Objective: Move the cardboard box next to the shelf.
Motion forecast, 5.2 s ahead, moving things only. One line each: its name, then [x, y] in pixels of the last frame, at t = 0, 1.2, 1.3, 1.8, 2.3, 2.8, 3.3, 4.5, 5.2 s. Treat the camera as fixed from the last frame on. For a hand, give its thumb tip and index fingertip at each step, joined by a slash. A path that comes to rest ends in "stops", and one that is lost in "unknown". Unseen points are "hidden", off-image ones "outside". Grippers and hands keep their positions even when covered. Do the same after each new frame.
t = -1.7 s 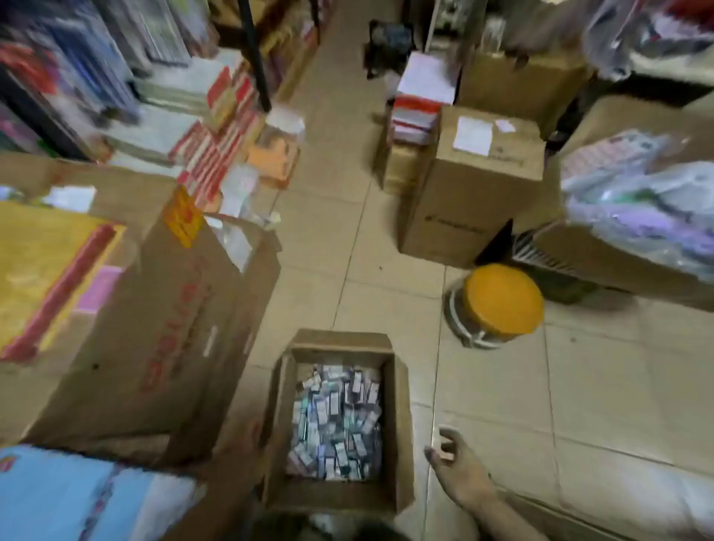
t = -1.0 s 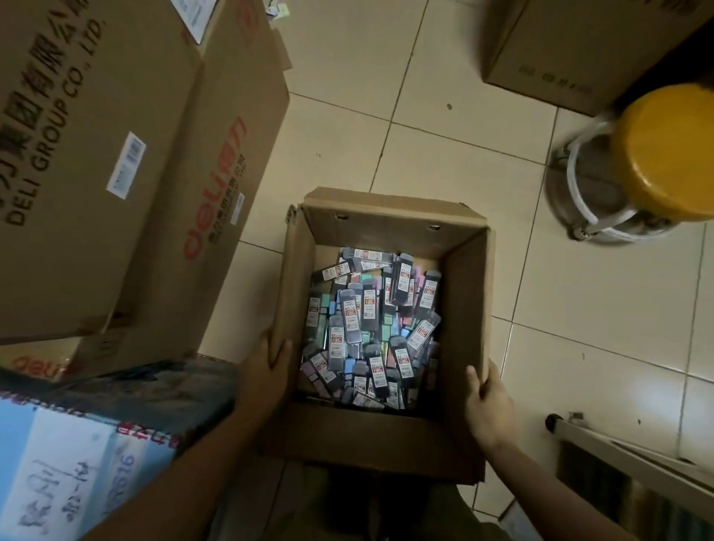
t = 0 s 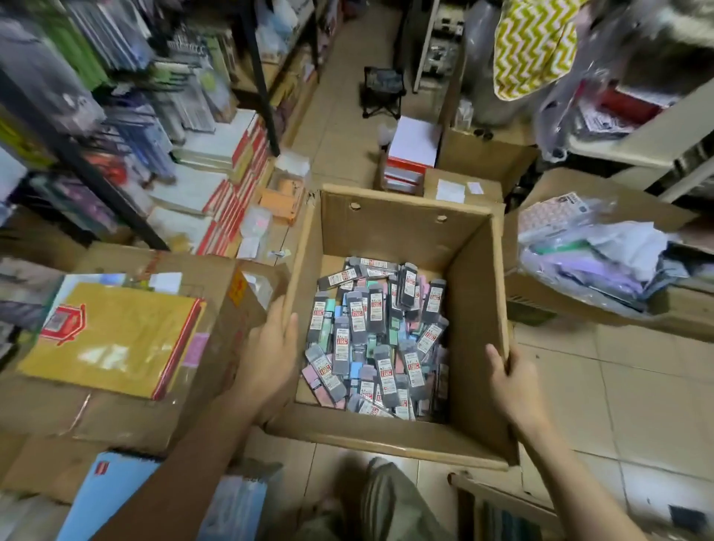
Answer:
open cardboard box: [390, 329] [357, 59] [360, 33] outside outside outside outside outside [351, 70]
right hand: [488, 347]/[486, 344] [410, 64]/[412, 72] [411, 51]/[412, 60] outside/[415, 6] outside outside outside outside [333, 60]/[329, 67]

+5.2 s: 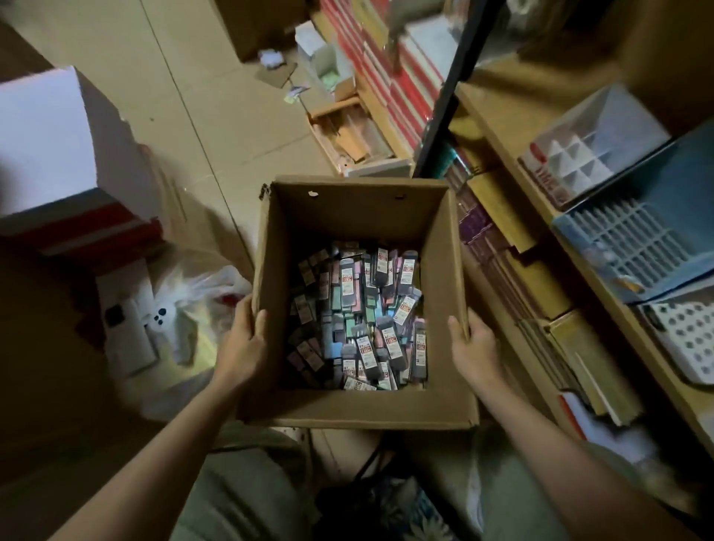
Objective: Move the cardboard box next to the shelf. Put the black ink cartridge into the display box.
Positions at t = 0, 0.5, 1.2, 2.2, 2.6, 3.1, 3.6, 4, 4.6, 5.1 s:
open cardboard box: [359, 305] [384, 325] [411, 371] stops
black ink cartridge: hidden hidden [411, 397] [405, 369] [408, 353] [472, 334] [509, 331] [526, 333] [544, 302] [637, 121]
black ink cartridge: hidden hidden [428, 392] [425, 369] [429, 356] [500, 362] [541, 360] [544, 352] [553, 306] [639, 130]
left hand: [264, 308]/[259, 291] [323, 326]/[318, 315] [352, 367]/[343, 352] [403, 360]/[398, 360] [405, 335]/[405, 327] [480, 314]/[490, 305] [499, 333]/[516, 305] [524, 329]/[544, 310] [539, 307]/[559, 288] [545, 216]/[560, 172]
right hand: [448, 315]/[448, 307] [444, 327]/[442, 323] [471, 370]/[474, 360] [420, 357]/[422, 353] [430, 338]/[434, 333] [508, 335]/[512, 323] [564, 339]/[569, 321] [564, 329]/[573, 316] [562, 288]/[572, 265] [656, 109]/[685, 88]

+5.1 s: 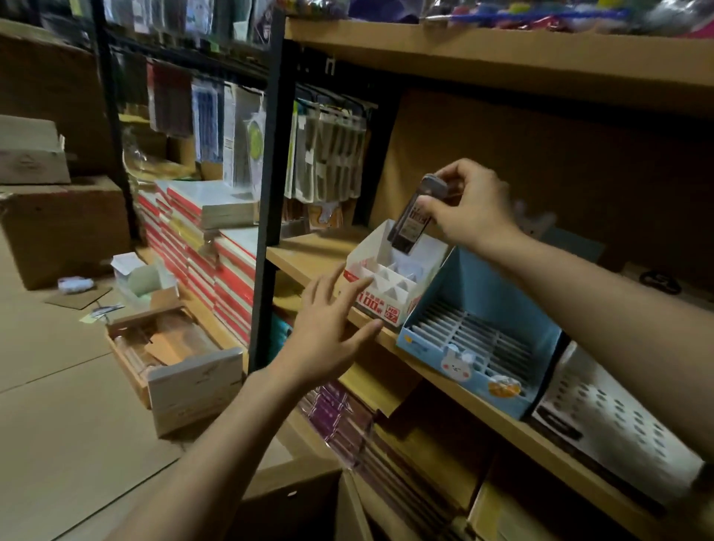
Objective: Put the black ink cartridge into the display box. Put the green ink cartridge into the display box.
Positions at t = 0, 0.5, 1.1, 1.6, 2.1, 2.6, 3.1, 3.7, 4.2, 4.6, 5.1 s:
black ink cartridge: [413, 214] [392, 233] [387, 245] [384, 250] [382, 263] hidden hidden hidden hidden hidden hidden
black ink cartridge: [417, 215] [395, 234] [390, 246] [386, 251] [384, 265] hidden hidden hidden hidden hidden hidden
left hand: [382, 322]/[375, 273] [385, 313]/[384, 265] [377, 324]/[383, 266] [380, 335]/[387, 268] [276, 538]/[278, 500] outside outside outside outside outside outside
right hand: [419, 198]/[429, 180] [393, 218]/[403, 208] [389, 220]/[391, 216] [392, 230]/[395, 218] outside outside outside outside outside outside outside

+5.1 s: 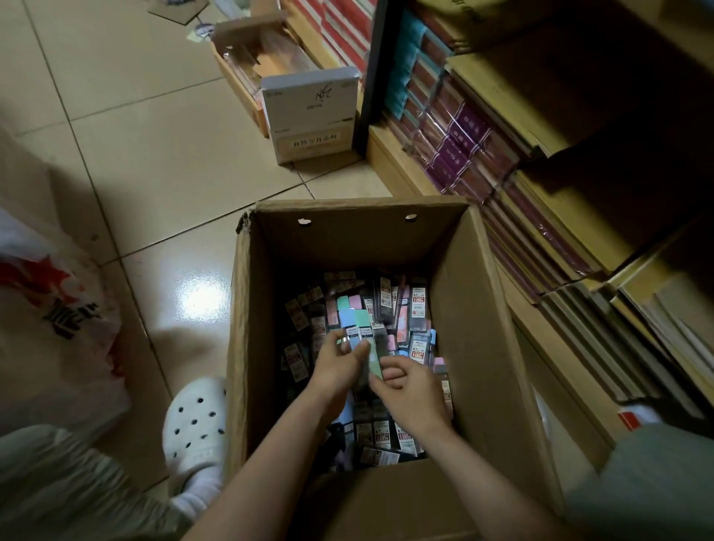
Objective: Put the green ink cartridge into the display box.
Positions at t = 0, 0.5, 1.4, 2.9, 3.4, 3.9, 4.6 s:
blue ink cartridge: [350, 338] [336, 318] [347, 298] outside outside outside outside
green ink cartridge: [369, 346] [352, 324] [367, 309] outside outside outside outside
black ink cartridge: [418, 305] [417, 299] [396, 312] outside outside outside outside
left hand: [367, 339]/[355, 332] [350, 318]/[351, 312] [369, 309]/[364, 296] outside outside outside outside
right hand: [368, 376]/[371, 367] [377, 301]/[391, 292] [387, 330]/[407, 284] outside outside outside outside

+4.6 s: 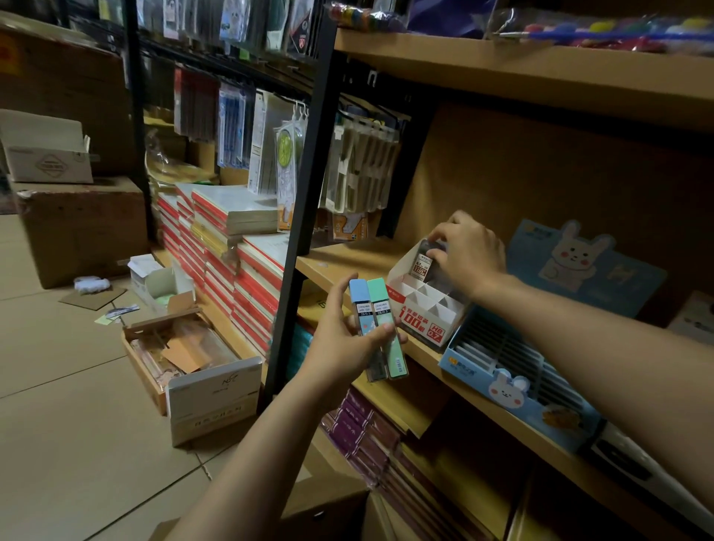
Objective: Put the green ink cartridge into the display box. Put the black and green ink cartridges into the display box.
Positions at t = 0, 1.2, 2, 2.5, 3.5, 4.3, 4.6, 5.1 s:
blue ink cartridge: [367, 325] [452, 351] [446, 353] [449, 345] [535, 308] [525, 308] stops
green ink cartridge: [387, 327] [539, 294] [498, 295] stops
left hand: [387, 325]/[357, 267] [466, 349]/[483, 345] [452, 346]/[464, 336] [461, 345]/[474, 339] [502, 417]/[517, 358] [449, 479]/[447, 452] outside outside
right hand: [428, 247]/[432, 237] [544, 276]/[560, 258] [502, 282]/[512, 271] [504, 302]/[504, 279] [547, 292]/[560, 280] [504, 421]/[506, 394] outside outside

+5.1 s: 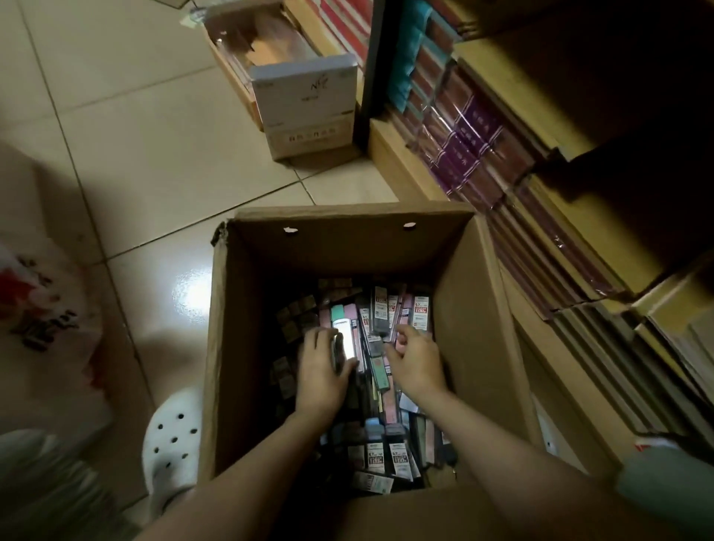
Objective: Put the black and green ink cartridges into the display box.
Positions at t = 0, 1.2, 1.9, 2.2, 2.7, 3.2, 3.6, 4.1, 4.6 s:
black ink cartridge: [330, 340] [323, 367] [317, 379] [317, 378] [348, 312] outside hidden outside outside
black ink cartridge: [421, 316] [384, 365] [331, 380] [332, 380] [370, 322] outside hidden outside outside
green ink cartridge: hidden hidden [377, 358] [382, 352] [421, 331] outside hidden hidden outside
left hand: [356, 358]/[339, 331] [342, 381]/[333, 365] [344, 381]/[329, 367] [342, 380]/[327, 367] [383, 334]/[365, 300] outside unknown
right hand: [385, 343]/[393, 326] [378, 383]/[389, 366] [369, 375]/[384, 363] [383, 377]/[397, 356] [406, 381]/[426, 265] unknown

